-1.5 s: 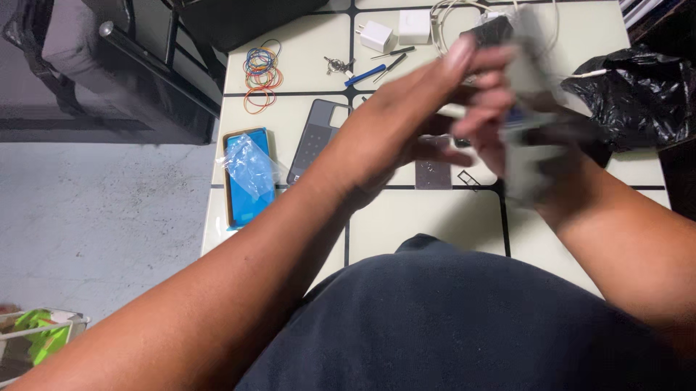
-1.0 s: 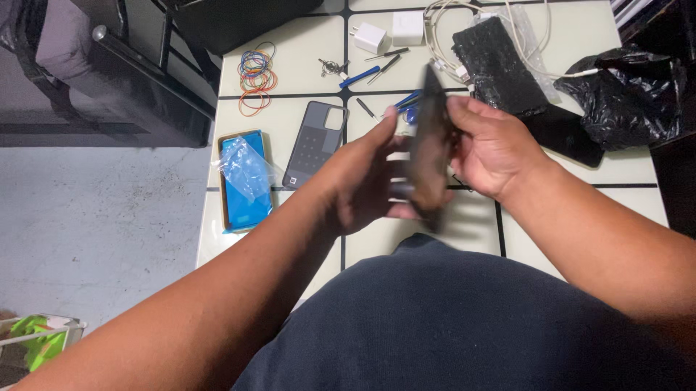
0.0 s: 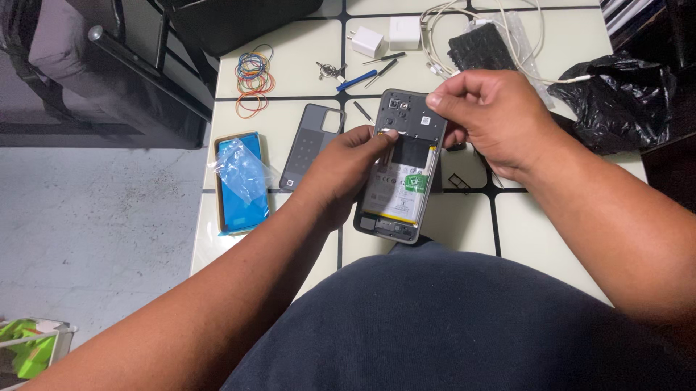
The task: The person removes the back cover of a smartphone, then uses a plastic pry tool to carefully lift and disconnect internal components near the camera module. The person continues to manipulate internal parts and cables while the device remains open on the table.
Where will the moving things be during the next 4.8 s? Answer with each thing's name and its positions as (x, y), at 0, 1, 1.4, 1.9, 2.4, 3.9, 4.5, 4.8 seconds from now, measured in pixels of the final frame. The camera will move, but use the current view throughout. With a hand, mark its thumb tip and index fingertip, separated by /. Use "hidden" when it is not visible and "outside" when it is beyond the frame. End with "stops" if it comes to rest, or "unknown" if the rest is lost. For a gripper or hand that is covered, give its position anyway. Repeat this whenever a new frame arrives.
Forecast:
opened smartphone with exposed battery: (400, 165) (397, 175) (391, 175) (350, 182) (365, 185) (388, 174) stops
left hand: (392, 133)/(398, 148) (391, 142)/(396, 150) (385, 143)/(388, 147) (344, 153)/(345, 159) (361, 156)/(360, 163) (386, 144)/(382, 147) (391, 144)/(384, 144) (392, 146)/(383, 147)
right hand: (433, 100)/(429, 104) (424, 106)/(421, 112) (461, 97)/(447, 108) (447, 168)/(444, 160) (430, 169)/(432, 168) (419, 143)/(416, 141) (425, 132)/(427, 120) (422, 137)/(425, 124)

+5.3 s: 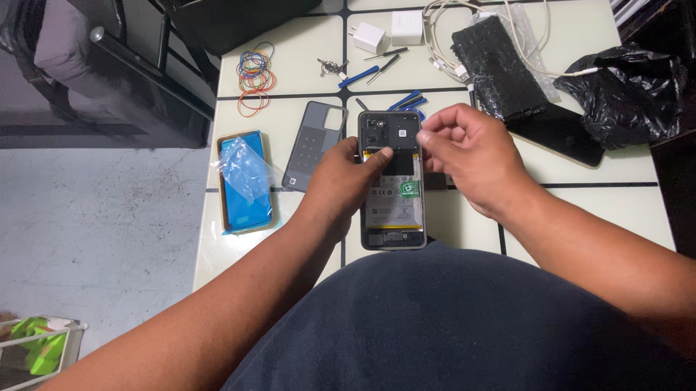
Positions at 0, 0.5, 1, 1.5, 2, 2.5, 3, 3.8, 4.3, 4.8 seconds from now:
opened smartphone with exposed battery: (391, 180) (367, 180) (373, 172) (371, 174) (375, 174) (383, 176) (388, 178) (399, 181) (403, 177) (405, 174)
left hand: (389, 151)/(382, 153) (355, 153)/(358, 156) (359, 153)/(362, 152) (358, 156)/(362, 152) (362, 157)/(365, 154) (370, 159)/(372, 150) (377, 160)/(377, 152) (394, 165)/(392, 154) (396, 163)/(393, 148) (397, 161)/(396, 148)
right hand: (424, 136)/(423, 131) (449, 167)/(449, 161) (433, 177)/(434, 170) (431, 177)/(431, 167) (438, 159)/(442, 159) (422, 140)/(429, 136) (422, 134)/(425, 129) (407, 160)/(412, 144) (413, 157)/(422, 137) (418, 141)/(441, 114)

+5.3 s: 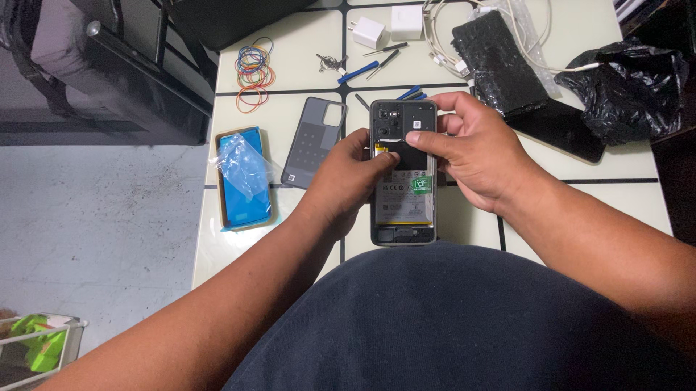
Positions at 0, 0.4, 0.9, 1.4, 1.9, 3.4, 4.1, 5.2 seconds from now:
right hand: (414, 138)/(417, 108) (411, 139)/(417, 104) (417, 133)/(418, 108) (428, 137)/(421, 120) (423, 139)/(418, 122) (419, 142)/(421, 117) (431, 138)/(424, 120) (433, 147)/(435, 141)

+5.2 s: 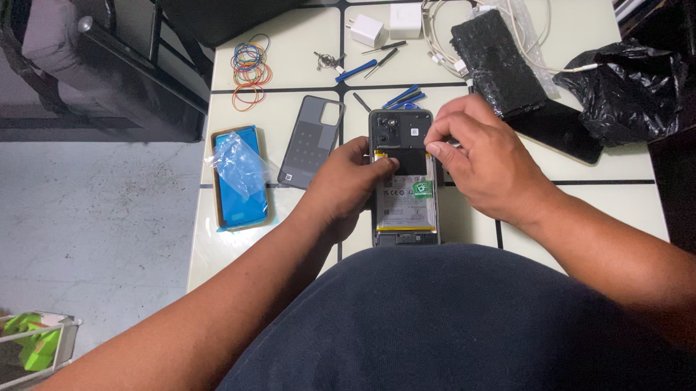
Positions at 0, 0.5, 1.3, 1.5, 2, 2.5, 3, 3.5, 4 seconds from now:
right hand: (430, 148)/(433, 142) (418, 149)/(422, 142) (419, 150)/(425, 143) (423, 146)/(434, 138) (430, 138)/(444, 117) (419, 164)/(418, 150) (426, 159)/(425, 143) (428, 152)/(427, 143) (427, 161)/(422, 151)

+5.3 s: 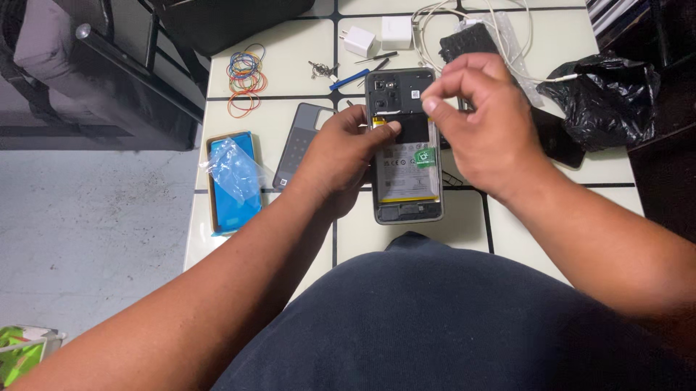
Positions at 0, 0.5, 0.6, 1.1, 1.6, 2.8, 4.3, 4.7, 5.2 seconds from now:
opened smartphone with exposed battery: (403, 146) (410, 152) (410, 153) (412, 154) (412, 147) (338, 166) (393, 189) (400, 192) (397, 196)
left hand: (395, 126)/(396, 122) (402, 131)/(400, 125) (405, 130)/(402, 127) (406, 136)/(403, 128) (412, 135)/(395, 123) (326, 148)/(331, 145) (393, 176)/(389, 167) (399, 180)/(392, 169) (401, 184)/(392, 170)
right hand: (428, 105)/(429, 106) (421, 121)/(423, 116) (420, 122)/(422, 116) (422, 124)/(427, 112) (437, 116)/(454, 97) (447, 147)/(447, 140) (413, 136)/(418, 132) (415, 140)/(420, 134) (417, 143)/(419, 136)

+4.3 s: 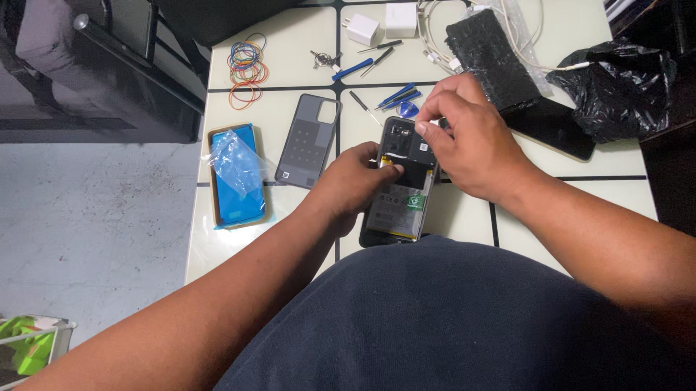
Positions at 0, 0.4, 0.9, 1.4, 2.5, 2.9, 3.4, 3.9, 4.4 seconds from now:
opened smartphone with exposed battery: (399, 182) (406, 186) (404, 190) (404, 196) (386, 186) (352, 184) (364, 186) (379, 194) (385, 193)
left hand: (399, 169)/(395, 160) (406, 173)/(398, 162) (407, 177)/(398, 163) (404, 185)/(397, 176) (381, 170)/(381, 166) (342, 166)/(344, 166) (355, 166)/(357, 166) (375, 174)/(372, 174) (382, 174)/(381, 173)
right hand: (420, 128)/(425, 123) (423, 132)/(428, 126) (424, 135)/(427, 128) (420, 142)/(423, 140) (446, 131)/(439, 128) (428, 165)/(426, 160) (420, 180)/(423, 178) (424, 183)/(422, 178) (434, 162)/(433, 163)

